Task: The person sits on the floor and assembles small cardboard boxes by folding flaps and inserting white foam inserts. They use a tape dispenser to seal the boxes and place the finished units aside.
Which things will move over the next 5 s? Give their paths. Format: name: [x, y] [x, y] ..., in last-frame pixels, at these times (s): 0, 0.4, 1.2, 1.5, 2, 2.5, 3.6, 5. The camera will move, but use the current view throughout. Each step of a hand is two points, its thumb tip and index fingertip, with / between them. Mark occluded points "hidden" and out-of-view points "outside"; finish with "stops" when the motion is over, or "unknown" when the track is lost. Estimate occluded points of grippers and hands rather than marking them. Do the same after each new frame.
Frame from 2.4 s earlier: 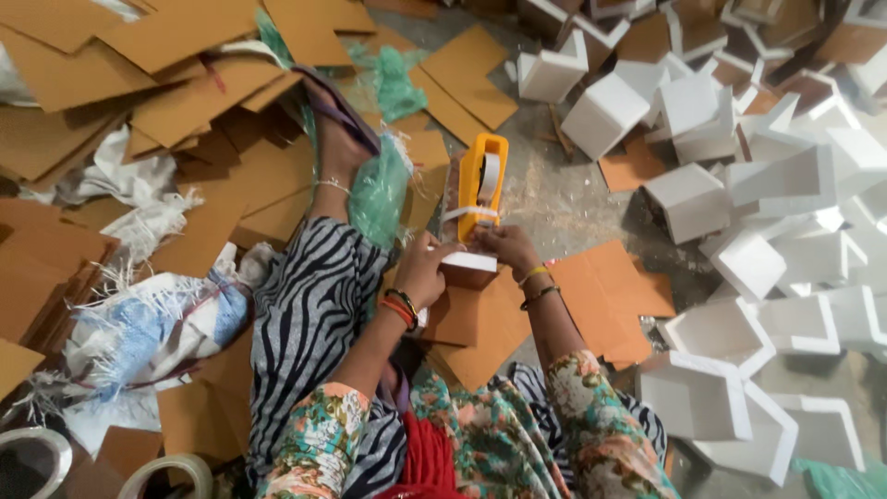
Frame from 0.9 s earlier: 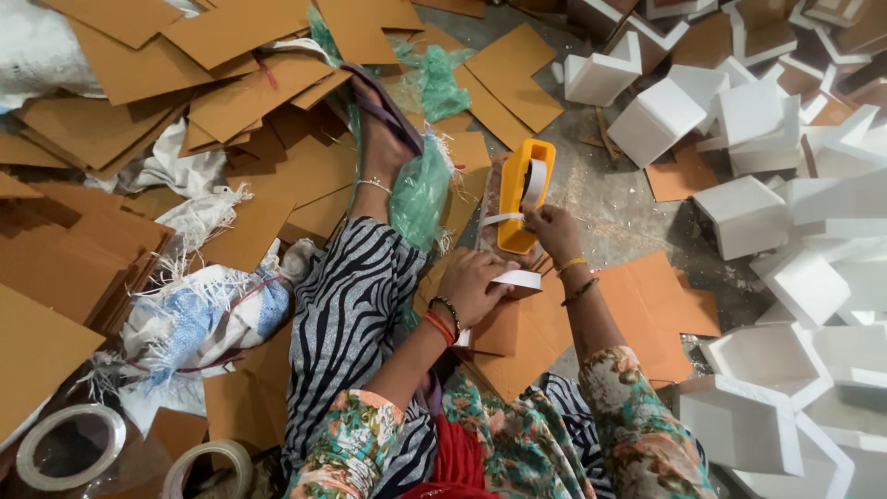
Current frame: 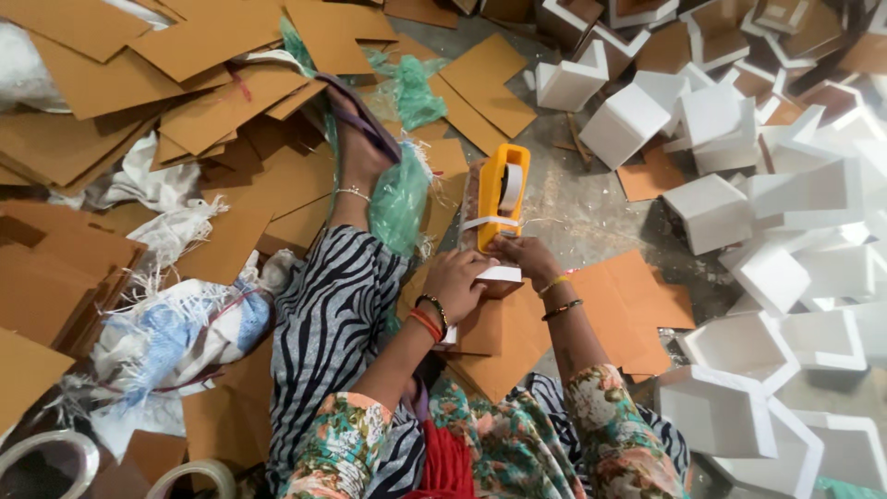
white foam corner with cardboard cover: [481, 305] [500, 340] [476, 301] [477, 298] [480, 308] [488, 317] [504, 325] [525, 314]
left hand: [483, 284]/[496, 265] [490, 319]/[516, 309] [482, 279]/[490, 260] [479, 277]/[488, 256] [479, 288]/[490, 261] [481, 298]/[501, 282] [485, 297]/[484, 276] [518, 319]/[514, 283]
right hand: [499, 242]/[492, 250] [523, 294]/[514, 283] [522, 219]/[516, 216] [516, 235]/[523, 254] [499, 281]/[505, 264] [503, 286]/[494, 281] [510, 212]/[516, 214] [549, 248]/[533, 253]

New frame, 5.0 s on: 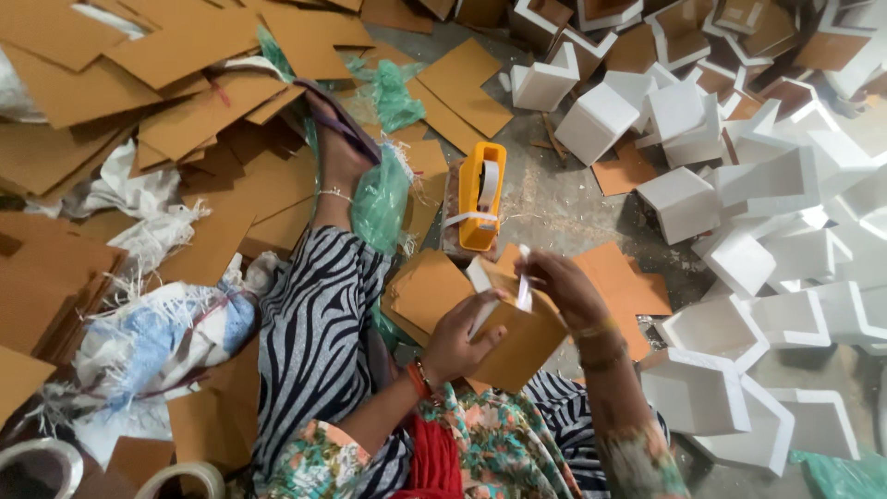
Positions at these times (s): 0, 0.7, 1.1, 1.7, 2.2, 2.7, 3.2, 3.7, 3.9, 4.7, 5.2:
white foam corner with cardboard cover: [513, 326] [697, 388] hidden hidden hidden hidden hidden hidden hidden hidden hidden
white foam corner insert: [693, 391] [693, 391] [693, 391] [734, 425] [521, 351] [504, 345] [504, 345] [500, 346] [501, 342] [504, 330] [508, 343]
orange slotted cardboard sheet: [614, 288] [614, 288] [614, 288] [614, 288] [614, 288] [614, 288] [602, 304] [574, 292] [517, 326] [492, 360] [505, 377]
brown notched cardboard sheet: [437, 294] [437, 294] [437, 294] [437, 294] [437, 294] [437, 294] [437, 294] [437, 294] [437, 294] [437, 294] [495, 311]
left hand: [505, 331]/[500, 295] [525, 387]/[529, 373] [496, 364]/[500, 358] [462, 342]/[458, 322] [421, 320]/[405, 288] [477, 342]/[471, 295] [475, 340]/[474, 294] [475, 337]/[474, 298] [471, 322]/[469, 303] [488, 321]/[481, 293] [472, 353]/[478, 303]
right hand: [535, 259]/[519, 264] [619, 346]/[615, 346] [739, 301]/[748, 293] [749, 419]/[779, 400] [538, 339]/[545, 312] [543, 334]/[542, 314] [569, 348]/[591, 312] [572, 365]/[580, 310] [511, 397]/[507, 334] [480, 399]/[476, 355] [607, 337]/[606, 324]

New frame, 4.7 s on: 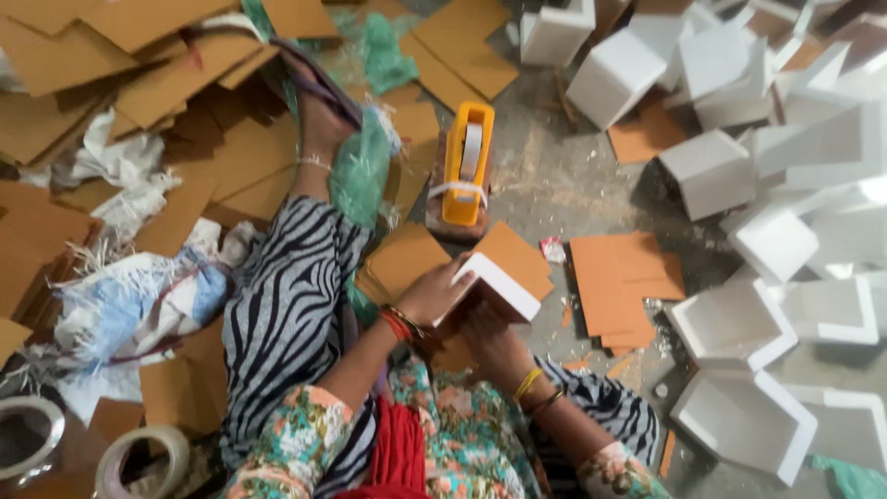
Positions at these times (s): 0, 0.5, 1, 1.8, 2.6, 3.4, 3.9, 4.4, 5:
white foam corner insert: [488, 288] [484, 301] [466, 276] [444, 256] [458, 256] [419, 256] [438, 257] [454, 265] [462, 270]
orange slotted cardboard sheet: [474, 319] [478, 335] [468, 314] [444, 299] [455, 296] [434, 292] [431, 297] [444, 305] [450, 309]
brown notched cardboard sheet: [450, 270] [476, 265] [460, 256] [417, 264] [440, 269] [373, 263] [403, 258] [439, 282] [445, 289]
left hand: [475, 279]/[471, 250] [454, 310]/[461, 260] [451, 298]/[442, 239] [457, 260]/[463, 233] [441, 258]/[472, 238] [397, 245]/[409, 231] [453, 261]/[458, 238] [452, 268]/[464, 239] [450, 265]/[472, 246]
right hand: [466, 357]/[465, 313] [604, 301]/[605, 287] [516, 273]/[502, 281] [479, 270]/[488, 283] [488, 232]/[487, 237] [476, 260]/[476, 231] [485, 178]/[487, 191] [477, 274]/[491, 287] [490, 233]/[486, 233]

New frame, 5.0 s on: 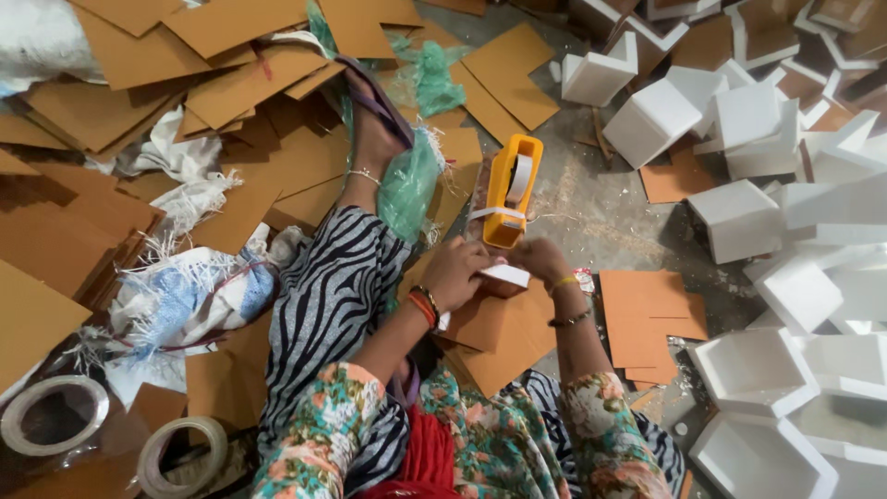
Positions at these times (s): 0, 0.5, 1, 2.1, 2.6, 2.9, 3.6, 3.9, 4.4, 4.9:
white foam corner insert: [496, 281] [523, 353] [481, 272] [480, 270] [498, 285] [552, 351] [499, 302] [498, 302] [508, 301] [509, 302]
orange slotted cardboard sheet: [478, 319] [495, 368] [463, 317] [463, 311] [479, 315] [538, 376] hidden hidden hidden hidden
brown notched cardboard sheet: [488, 295] [522, 319] [469, 287] [473, 285] [491, 289] [556, 316] [503, 302] [503, 304] [512, 304] [515, 305]
left hand: [481, 277]/[503, 260] [502, 338]/[529, 342] [479, 273]/[481, 239] [469, 276]/[489, 253] [476, 282]/[503, 275] [508, 330]/[530, 324] [477, 254]/[486, 248] [482, 260]/[484, 250] [500, 274]/[486, 250] [510, 290]/[491, 247]
right hand: [514, 251]/[509, 251] [559, 318]/[552, 311] [494, 285]/[499, 257] [491, 266]/[486, 245] [511, 273]/[501, 263] [577, 323]/[570, 310] [525, 194]/[525, 199] [518, 225]/[525, 224] [510, 271]/[522, 261] [510, 242]/[514, 248]

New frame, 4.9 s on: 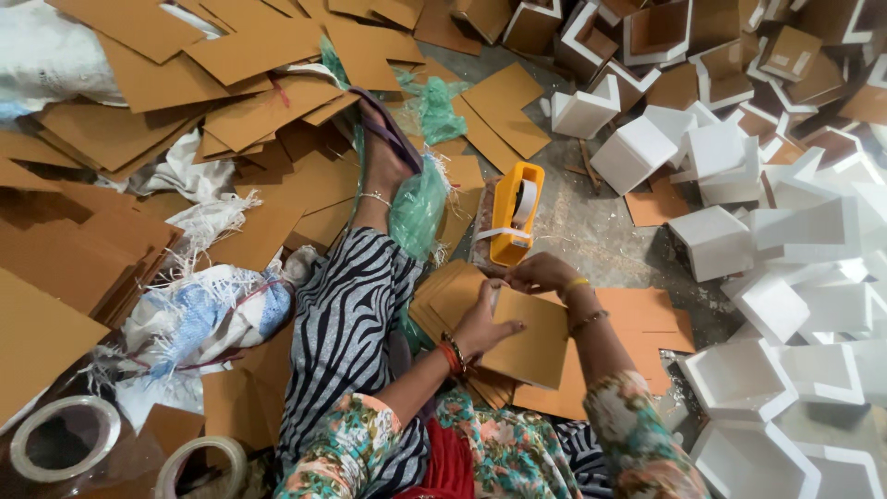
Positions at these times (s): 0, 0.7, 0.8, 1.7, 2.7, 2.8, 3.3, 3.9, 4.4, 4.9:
white foam corner insert: [521, 335] outside [740, 488] hidden hidden hidden hidden hidden hidden hidden
white foam corner insert: [736, 378] [736, 378] [736, 378] [736, 378] [756, 373] [697, 336] [531, 345] [513, 337] [503, 345] [481, 357]
orange slotted cardboard sheet: [640, 327] [640, 327] [640, 327] [640, 327] [640, 327] [640, 327] [640, 327] [640, 319] [561, 296] [529, 303]
brown notched cardboard sheet: [527, 338] outside [734, 490] hidden hidden hidden hidden hidden hidden hidden
brown notched cardboard sheet: [557, 394] [557, 394] [557, 394] [557, 360] [540, 360] [525, 354] [522, 325] [518, 333] stops
stack of brown cardboard sheets: [485, 347] [485, 347] [485, 347] [516, 340] [520, 368] [506, 341] stops
left hand: [524, 323]/[505, 282] outside/[628, 494] [563, 482]/[588, 441] [528, 358]/[510, 327] [460, 358]/[446, 315] [454, 360]/[427, 310] [449, 326]/[439, 298] [492, 323]/[494, 290] [488, 316]/[492, 295] [493, 316]/[487, 288]
right hand: [518, 276]/[521, 282] [660, 453]/[633, 443] [704, 434]/[683, 414] [593, 379]/[621, 351] [773, 405]/[810, 399] [720, 371]/[748, 359] [566, 340]/[567, 318] [592, 311]/[620, 295] [579, 363]/[591, 310] [541, 361]/[520, 330]

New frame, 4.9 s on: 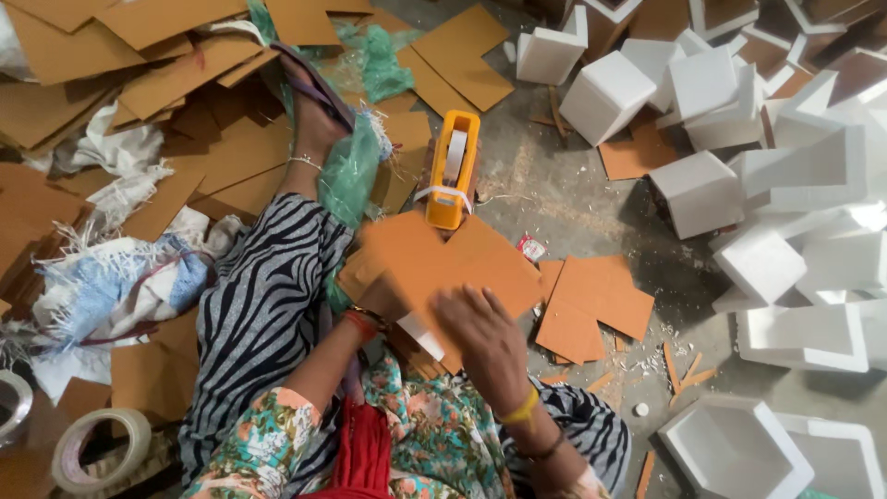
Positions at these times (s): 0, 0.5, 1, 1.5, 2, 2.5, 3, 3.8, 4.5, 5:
white foam corner insert: [420, 333] [438, 277] [465, 297] [454, 302] [435, 288] [422, 286] [429, 280] [455, 304] [417, 257] [429, 269]
orange slotted cardboard sheet: [446, 274] [420, 302] [447, 324] [418, 337] [392, 325] [345, 296] [366, 302] [384, 320] [352, 276] [356, 282]
brown notched cardboard sheet: [416, 316] [416, 316] [416, 316] [471, 279] [418, 268] [387, 289] [402, 286] [424, 308] [366, 256] [397, 271]
left hand: [433, 290]/[432, 260] [434, 276]/[442, 251] [440, 278]/[442, 259] [428, 304]/[442, 258] [412, 305]/[407, 245] [422, 280]/[425, 263] [430, 276]/[428, 259] [425, 290]/[449, 278] [382, 252]/[391, 236] [435, 269]/[442, 247]
right hand: [462, 337]/[437, 304] [438, 379]/[428, 342] [451, 359]/[441, 320] [524, 325]/[526, 337] [485, 289]/[474, 293] [474, 203]/[477, 210] [456, 291]/[461, 308] [482, 285]/[481, 280] [456, 259]/[456, 234] [474, 194]/[487, 202]

